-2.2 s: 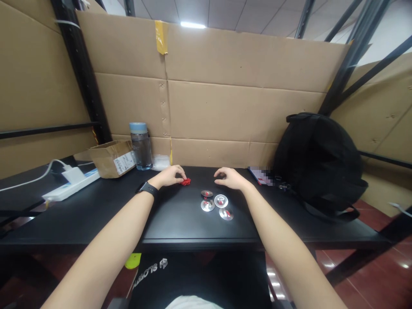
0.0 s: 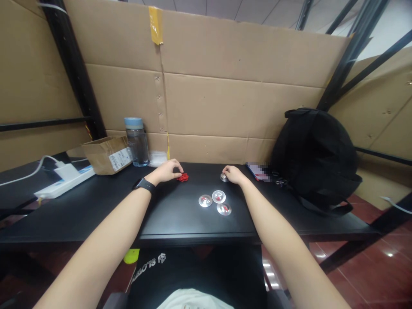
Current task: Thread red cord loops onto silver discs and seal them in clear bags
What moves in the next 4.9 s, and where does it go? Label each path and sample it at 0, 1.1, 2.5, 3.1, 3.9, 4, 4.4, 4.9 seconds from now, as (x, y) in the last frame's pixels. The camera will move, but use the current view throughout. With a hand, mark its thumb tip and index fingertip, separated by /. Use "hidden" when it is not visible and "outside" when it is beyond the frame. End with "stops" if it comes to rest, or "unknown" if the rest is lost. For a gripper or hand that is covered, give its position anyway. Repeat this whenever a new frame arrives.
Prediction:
silver disc: (205, 201) (206, 173) (224, 176) hidden hidden hidden hidden hidden
silver disc: (219, 197) (219, 197) (219, 197) (219, 197) (206, 174) (206, 173) (223, 168) (225, 176)
red cord loop: (205, 201) (204, 173) (183, 176) hidden hidden hidden hidden hidden
red cord loop: (219, 197) (219, 197) (219, 197) (219, 197) (204, 174) (205, 173) (188, 169) (183, 175)
left hand: (183, 175)/(183, 173) (202, 175)/(203, 172) (183, 176)/(183, 175) (185, 173)/(184, 174) (206, 174)/(206, 174) (205, 174)/(205, 175) (185, 168)/(185, 168) (182, 173)/(181, 174)
right hand: (225, 172)/(223, 174) (206, 170)/(208, 170) (222, 179)/(224, 173) (219, 183)/(220, 179) (205, 172)/(210, 175) (205, 173)/(209, 174) (214, 173)/(220, 168) (223, 181)/(225, 175)

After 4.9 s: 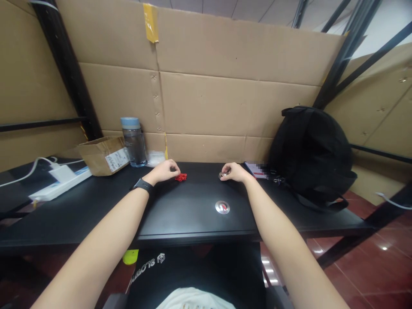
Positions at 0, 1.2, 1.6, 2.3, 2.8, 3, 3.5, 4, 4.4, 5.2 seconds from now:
silver disc: (222, 207) (229, 198) (216, 179) (205, 168) (204, 171) (204, 171) (210, 168) (223, 174) stops
red cord loop: (223, 207) (229, 198) hidden hidden (203, 170) (203, 171) (198, 168) (182, 173) (181, 174) hidden
left hand: (180, 172)/(180, 174) (183, 168)/(183, 167) (193, 172)/(192, 174) (204, 171)/(204, 172) (201, 170)/(202, 170) (201, 170)/(202, 171) (195, 167)/(195, 168) (180, 172)/(181, 172) (178, 173)/(182, 174) (181, 182)/(186, 175)
right hand: (221, 180)/(223, 174) (230, 200)/(222, 195) (218, 183)/(215, 182) (205, 176)/(204, 165) (202, 179)/(202, 170) (201, 180)/(202, 169) (206, 175)/(205, 164) (221, 179)/(220, 172) stops

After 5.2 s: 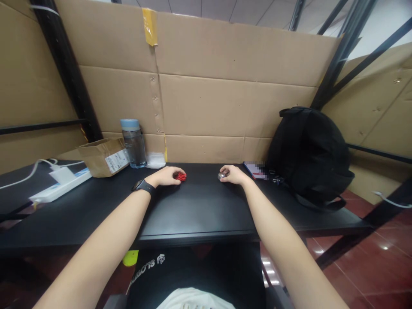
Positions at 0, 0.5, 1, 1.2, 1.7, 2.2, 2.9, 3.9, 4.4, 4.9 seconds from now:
left hand: (180, 182)/(185, 175) (181, 181)/(185, 174) (184, 179)/(187, 170) (184, 179)/(186, 170) (184, 179)/(187, 170) (184, 179)/(186, 170) (184, 183)/(181, 169) (179, 181)/(180, 167) (182, 177)/(178, 166) (182, 180)/(175, 170)
right hand: (222, 182)/(220, 173) (223, 181)/(222, 172) (226, 178)/(227, 169) (227, 177)/(229, 169) (227, 177)/(229, 168) (227, 178)/(228, 170) (226, 178)/(227, 170) (227, 177)/(227, 170) (227, 177)/(226, 170) (208, 178)/(212, 164)

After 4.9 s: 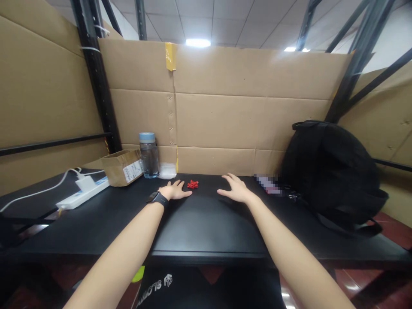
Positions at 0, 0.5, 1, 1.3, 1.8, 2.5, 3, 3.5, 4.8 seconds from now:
silver disc: (239, 187) (240, 187) (240, 187) (239, 187) (238, 186) (239, 186) (235, 180) (228, 183) (215, 180)
red cord loop: hidden hidden hidden hidden hidden (200, 180) (201, 179) (207, 183) (214, 180)
left hand: (192, 192)/(185, 181) (195, 193)/(186, 183) (192, 192)/(189, 179) (192, 186)/(192, 180) (194, 185)/(194, 184) (197, 179)/(198, 180) (198, 178)/(199, 180) (205, 183)/(205, 183) (213, 181)/(212, 182)
right hand: (219, 192)/(223, 177) (208, 200)/(210, 187) (208, 201)/(210, 189) (224, 187)/(224, 178) (238, 190)/(237, 182) (237, 190)/(238, 181) (233, 185)/(234, 177) (226, 188)/(227, 180) (218, 188)/(217, 174)

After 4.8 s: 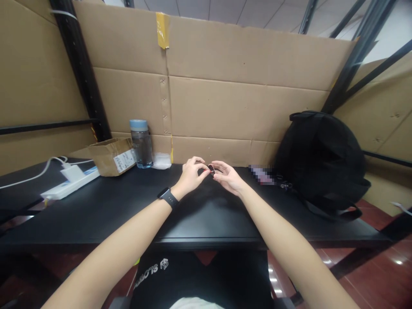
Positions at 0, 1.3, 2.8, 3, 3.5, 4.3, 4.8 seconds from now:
right hand: (214, 177)/(213, 164) (212, 179)/(212, 166) (212, 179)/(211, 168) (211, 179)/(211, 167) (211, 180)/(211, 168) (208, 178)/(211, 170) (206, 175)/(208, 172)

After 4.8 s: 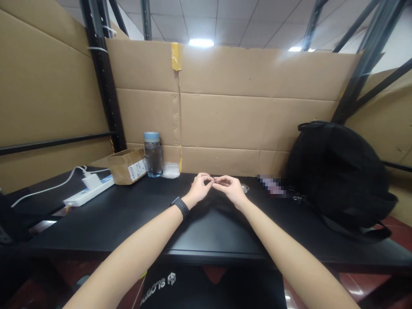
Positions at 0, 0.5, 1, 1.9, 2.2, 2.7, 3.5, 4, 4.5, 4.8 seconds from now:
silver disc: (214, 181) (216, 181) (216, 182) (215, 182) (210, 179) (214, 182) (214, 201) stops
red cord loop: (213, 181) (215, 181) (217, 182) (215, 181) (217, 179) (218, 181) (215, 198) stops
left hand: (213, 182)/(214, 183) (215, 182)/(215, 182) (216, 183)/(216, 183) (216, 189)/(219, 180) (214, 187)/(215, 177) (217, 189)/(218, 179) (214, 207)/(218, 200) (176, 178)/(175, 174) (198, 183)/(199, 182) (198, 184)/(199, 185)
right hand: (214, 186)/(217, 182) (217, 184)/(217, 182) (218, 183)/(217, 185) (219, 184)/(218, 186) (221, 182)/(220, 184) (220, 180)/(221, 183) (218, 197)/(218, 199) (239, 187)/(238, 183) (242, 191)/(241, 186) (243, 190)/(241, 185)

